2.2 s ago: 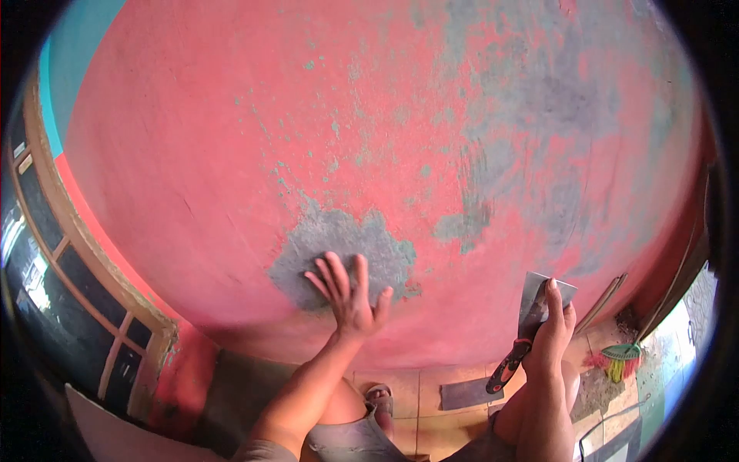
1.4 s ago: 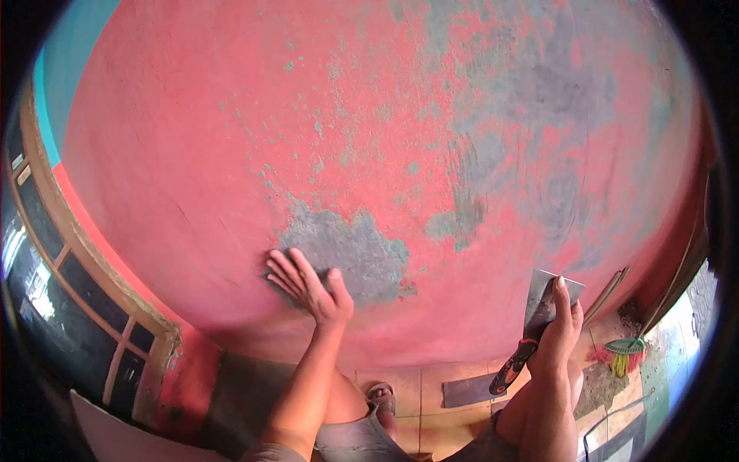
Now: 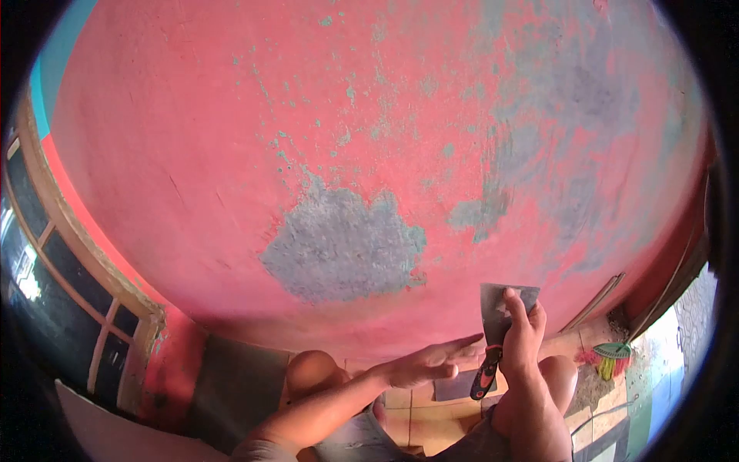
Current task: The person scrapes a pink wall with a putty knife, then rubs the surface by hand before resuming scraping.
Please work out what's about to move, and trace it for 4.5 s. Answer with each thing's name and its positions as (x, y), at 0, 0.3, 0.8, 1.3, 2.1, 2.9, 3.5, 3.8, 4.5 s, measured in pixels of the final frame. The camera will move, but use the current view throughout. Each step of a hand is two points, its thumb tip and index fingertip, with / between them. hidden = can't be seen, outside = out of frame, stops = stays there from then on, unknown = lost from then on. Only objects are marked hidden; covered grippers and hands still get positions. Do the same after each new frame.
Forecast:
putty knife with black and orange handle: (495, 336) (460, 339) (444, 328) (445, 327) (442, 328) (440, 326) (441, 332) (439, 333) (440, 326)
left hand: (455, 368)/(488, 330) (451, 300)/(468, 306) (430, 290)/(450, 292) (431, 288)/(448, 297) (430, 285)/(448, 290) (429, 288)/(443, 302) (439, 297)/(437, 295) (434, 295)/(437, 290) (428, 288)/(443, 299)
right hand: (511, 292)/(505, 298) (471, 290)/(464, 302) (448, 284)/(444, 293) (450, 283)/(446, 295) (447, 281)/(444, 291) (446, 285)/(442, 296) (447, 285)/(441, 288) (447, 288)/(442, 289) (443, 283)/(441, 294)

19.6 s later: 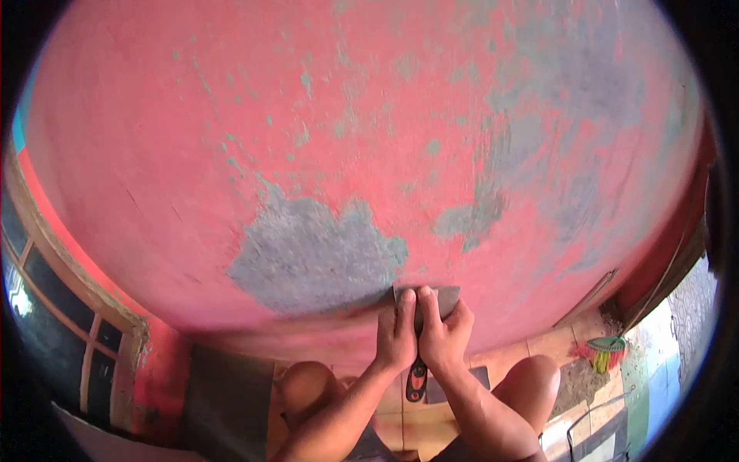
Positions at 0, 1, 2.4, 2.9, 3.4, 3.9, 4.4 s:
putty knife with black and orange handle: (419, 340) (421, 340) (499, 283) (421, 340) stops
left hand: (408, 292)/(428, 301) (408, 292)/(423, 303) (523, 322)/(513, 322) (409, 309)/(414, 320) (408, 302)/(422, 302) (402, 293)/(424, 296) (407, 297)/(429, 305)
right hand: (427, 294)/(424, 306) (433, 291)/(426, 300) (518, 275)/(499, 283) (429, 291)/(425, 310) (428, 292)/(423, 307) (424, 290)/(421, 300) (426, 291)/(423, 300)

